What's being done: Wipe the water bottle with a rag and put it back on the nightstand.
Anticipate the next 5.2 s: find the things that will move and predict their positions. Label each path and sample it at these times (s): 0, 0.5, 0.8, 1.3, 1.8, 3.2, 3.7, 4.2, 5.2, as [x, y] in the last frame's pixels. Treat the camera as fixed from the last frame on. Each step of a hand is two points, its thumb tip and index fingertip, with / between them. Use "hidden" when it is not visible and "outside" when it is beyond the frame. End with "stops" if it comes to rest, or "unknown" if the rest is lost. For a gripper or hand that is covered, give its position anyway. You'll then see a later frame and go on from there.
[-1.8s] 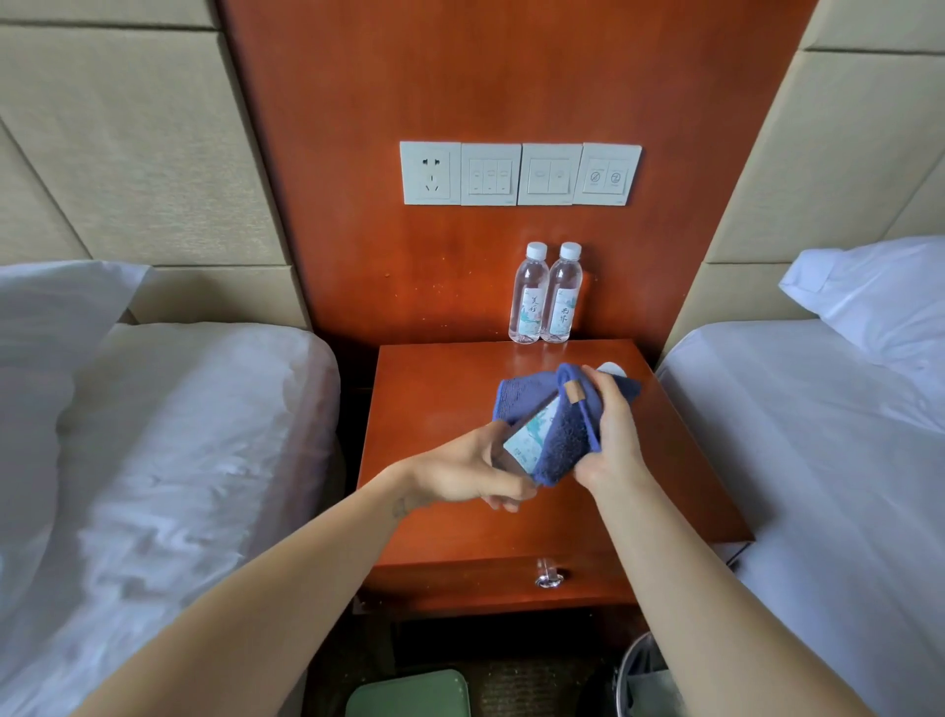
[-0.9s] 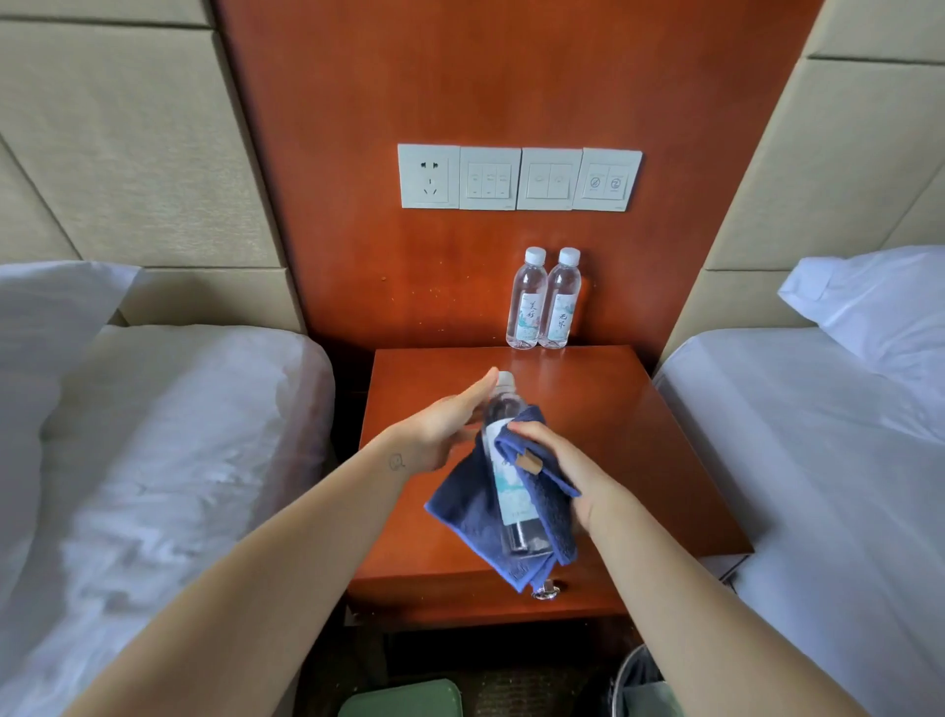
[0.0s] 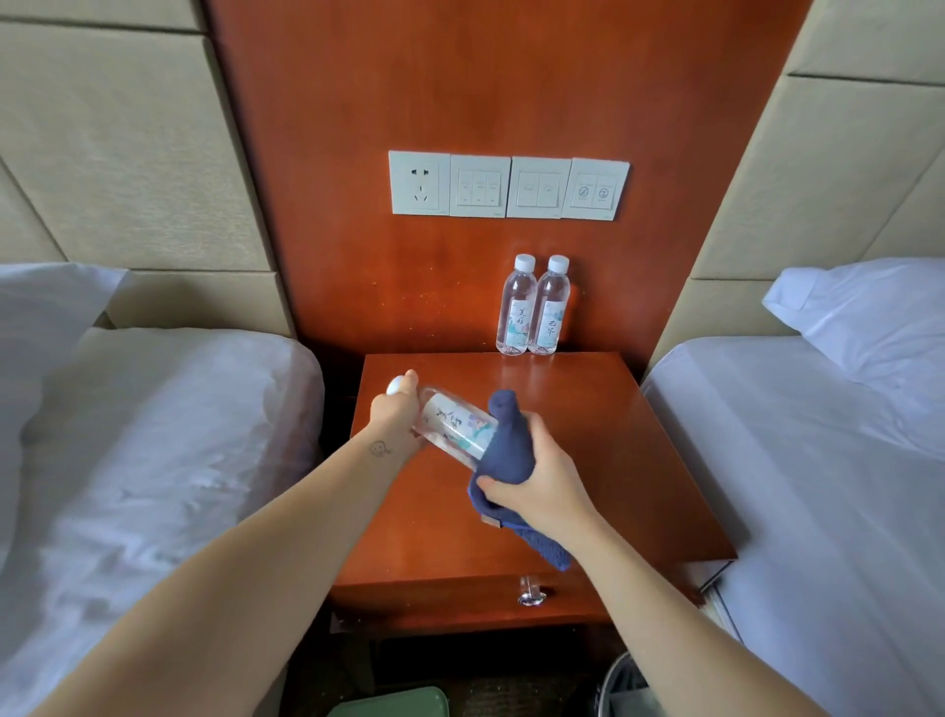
clear water bottle with white cap: [461, 429] [459, 439] [476, 428] [468, 422] [452, 417] [522, 445] [516, 448] [525, 463] [559, 346]
blue rag: [509, 467] [523, 458] [526, 467] [500, 488] [464, 489] [548, 406] [576, 420] [602, 412] [537, 489]
left hand: [419, 369]/[417, 395] [424, 407]/[437, 425] [409, 383]/[431, 404] [449, 362]/[452, 375] [461, 357]/[445, 382] [503, 499]/[475, 465] [474, 493]/[465, 436] [476, 515]/[482, 521] [559, 411]/[556, 391]
right hand: [474, 475]/[500, 420] [513, 428]/[509, 430] [544, 451]/[528, 437] [518, 469]/[502, 474] [426, 496]/[488, 405] [556, 362]/[573, 371] [593, 378]/[607, 397] [620, 385]/[599, 396] [534, 369]/[546, 363]

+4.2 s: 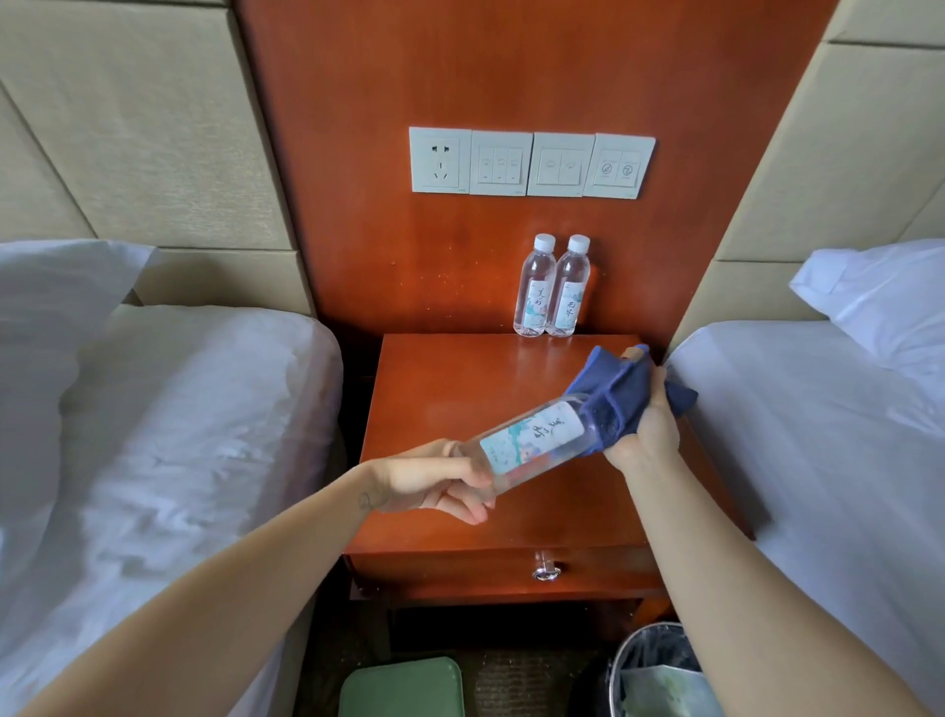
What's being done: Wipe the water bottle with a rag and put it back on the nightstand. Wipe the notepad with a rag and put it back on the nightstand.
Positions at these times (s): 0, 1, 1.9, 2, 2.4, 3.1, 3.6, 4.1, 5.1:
clear water bottle with white cap: [543, 438] [572, 328] [609, 305] [608, 300] [599, 289] stops
blue rag: [620, 393] [562, 463] stops
left hand: [494, 487]/[499, 494] [577, 390]/[574, 371] [538, 329]/[513, 310] [538, 327]/[515, 311] [539, 326]/[517, 310] [542, 329]/[505, 305] [519, 363]/[495, 320] [505, 440]/[484, 381] outside
right hand: [640, 364]/[618, 377] [553, 347]/[565, 343] [596, 329]/[619, 311] [595, 325]/[618, 308] [582, 316]/[606, 300] [579, 322]/[610, 300] [576, 363]/[605, 345] [543, 425]/[572, 393] outside

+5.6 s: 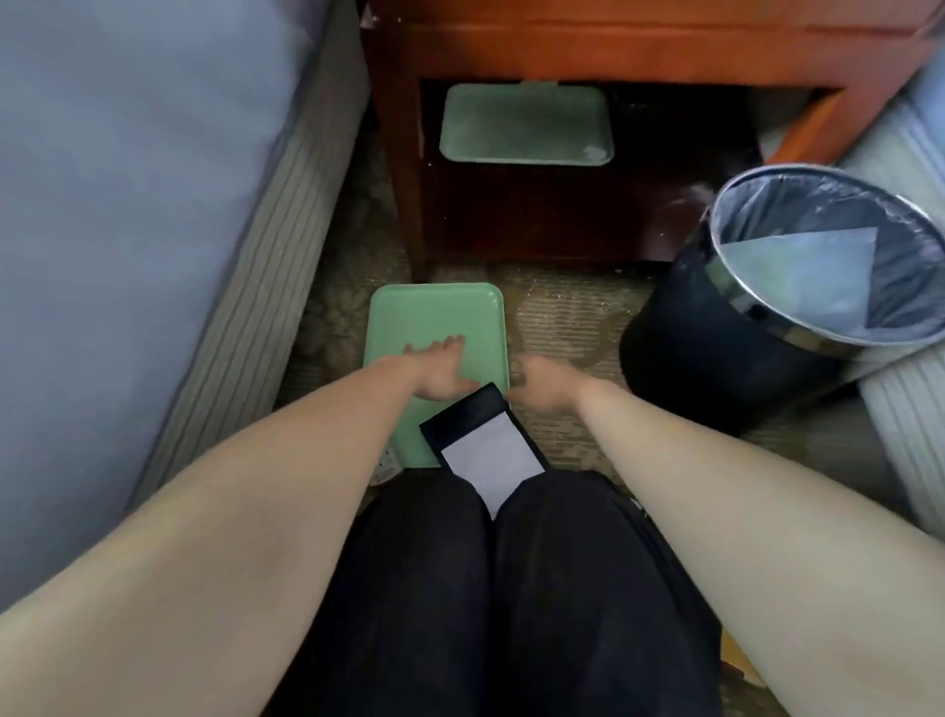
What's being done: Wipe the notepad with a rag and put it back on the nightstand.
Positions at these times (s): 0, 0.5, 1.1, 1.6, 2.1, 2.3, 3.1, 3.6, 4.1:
dark blue notepad holder: [484, 449] [487, 444] [499, 340] [522, 239] [577, 66] outside outside outside outside
white note paper: [493, 461] [492, 456] [498, 352] [522, 254] [567, 89] outside outside outside outside
left hand: [477, 382]/[456, 330] [467, 419]/[462, 405] [487, 295]/[483, 280] [477, 195]/[473, 182] outside outside outside outside outside
right hand: [508, 388]/[507, 374] [509, 418]/[510, 420] [526, 295]/[522, 305] [564, 193]/[563, 206] [641, 20]/[644, 16] outside outside outside outside

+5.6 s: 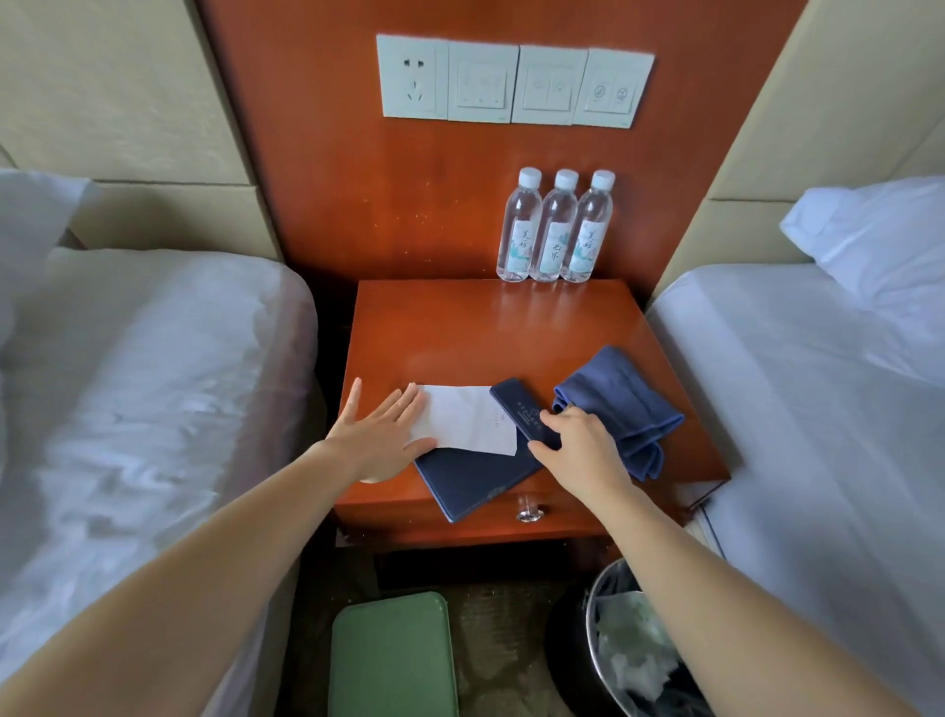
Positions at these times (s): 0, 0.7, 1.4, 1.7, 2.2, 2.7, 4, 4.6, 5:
blue rag: [620, 407] [620, 407] [620, 407] [642, 389] [608, 404] [623, 432] [662, 427] [649, 426] [599, 429]
dark blue notepad holder: [487, 452] [509, 441] [495, 430] [499, 426] [510, 422] [526, 420] [581, 418] [578, 416] [566, 422]
white note paper: [458, 420] [458, 363] [450, 361] stops
left hand: [433, 436]/[424, 386] [459, 381]/[417, 336] [533, 459]/[527, 390] [561, 454]/[555, 393] [573, 450]/[566, 393] [536, 463]/[511, 377] [538, 462]/[519, 380] [535, 460]/[505, 375] [525, 464]/[495, 380]
right hand: [533, 439]/[545, 408] [558, 436]/[572, 404] [583, 420]/[570, 424] [611, 376]/[620, 357] [616, 394]/[608, 378] [582, 411]/[586, 390] [616, 397]/[627, 365] [608, 401]/[607, 372] [544, 419]/[539, 391]

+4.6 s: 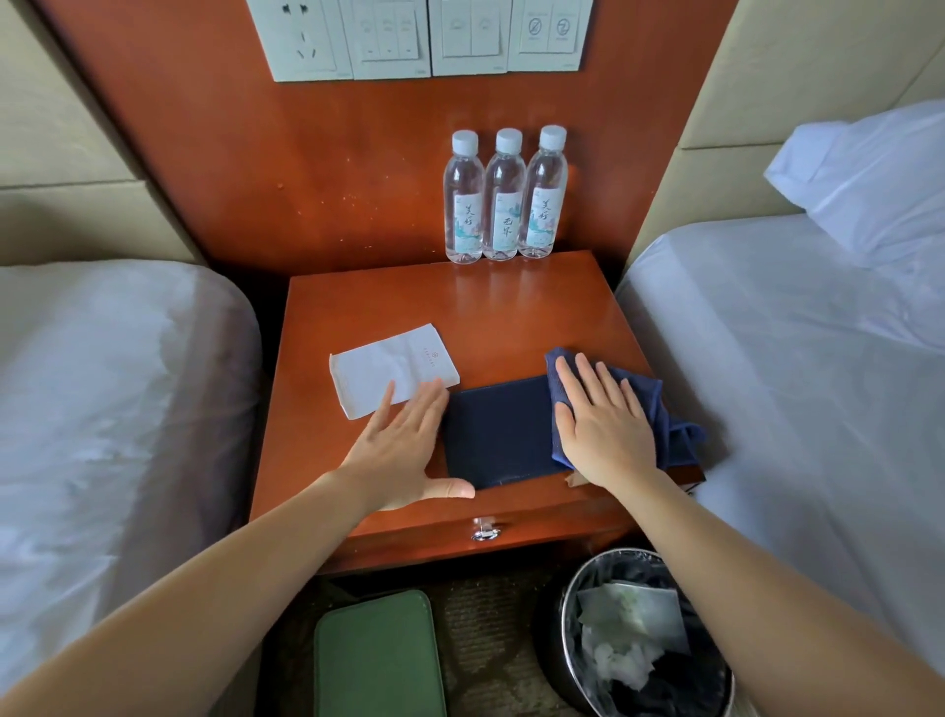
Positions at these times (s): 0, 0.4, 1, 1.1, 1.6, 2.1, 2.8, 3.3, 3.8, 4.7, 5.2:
blue rag: [620, 417] [560, 425] [515, 452] [515, 463] [568, 474] [530, 434] [650, 434] [565, 413] [644, 412] [600, 372] [525, 390]
dark blue notepad holder: [529, 426] [516, 432] [531, 424] [532, 426] [532, 427] [542, 422] [538, 427] [526, 428] [534, 427] [525, 392] [530, 389]
left hand: [479, 483]/[447, 382] [469, 486]/[438, 386] [467, 484]/[423, 381] [468, 486]/[437, 384] [459, 508]/[445, 387] [476, 491]/[448, 383] [474, 486]/[448, 386] [473, 489]/[447, 388] [472, 483]/[448, 385] [473, 396]/[465, 361] [460, 404]/[459, 388]
right hand: [563, 404]/[566, 365] [492, 430]/[490, 394] [452, 461]/[428, 429] [452, 474]/[428, 445] [513, 474]/[507, 431] [466, 431]/[462, 387] [598, 409]/[608, 369] [503, 403]/[487, 367] [589, 398]/[589, 355] [607, 333]/[593, 312] [503, 386]/[478, 346]

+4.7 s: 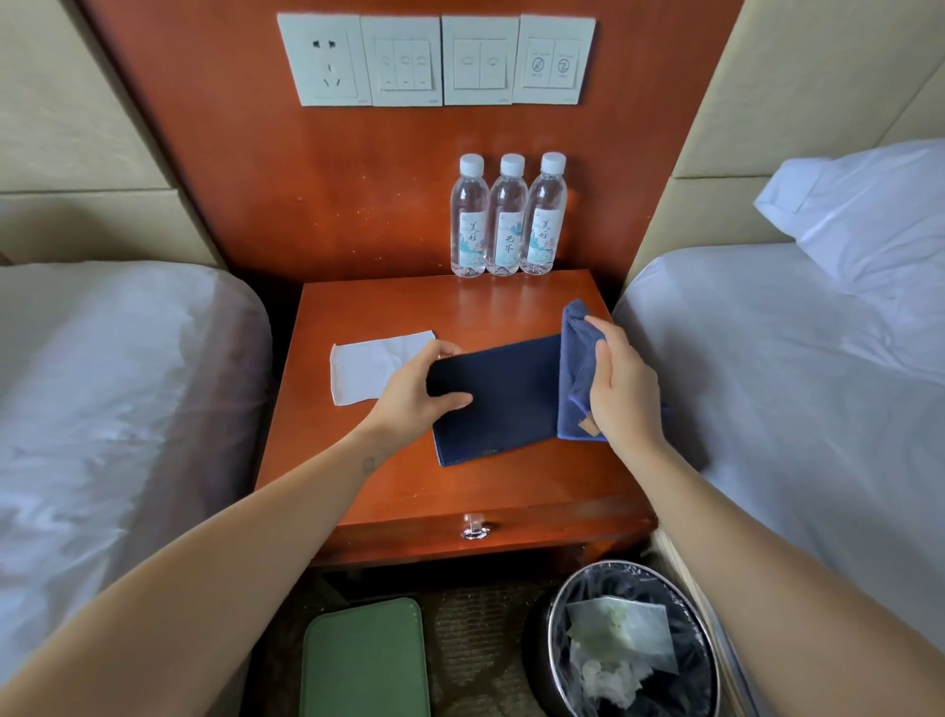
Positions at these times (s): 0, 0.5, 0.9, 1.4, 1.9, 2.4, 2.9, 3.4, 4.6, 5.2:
blue rag: [588, 378] [515, 389] [533, 386] [612, 393] [628, 449] [523, 455] [641, 429] [541, 422] [542, 453] [532, 441]
dark blue notepad holder: [517, 395] [522, 392] [518, 391] [534, 391] [534, 421] [536, 415] [525, 417] [534, 414] stops
left hand: [467, 397]/[461, 363] [455, 403]/[454, 389] [449, 402]/[456, 385] [459, 419]/[475, 397] [460, 474]/[457, 397] [466, 478]/[444, 395] stops
right hand: [595, 342]/[584, 322] [494, 385]/[473, 349] [506, 406]/[498, 341] [637, 359]/[610, 358] [598, 423]/[589, 391] [466, 462]/[454, 432] [595, 395]/[610, 366] [476, 415]/[469, 383] [487, 453]/[456, 429] [468, 425]/[458, 390]

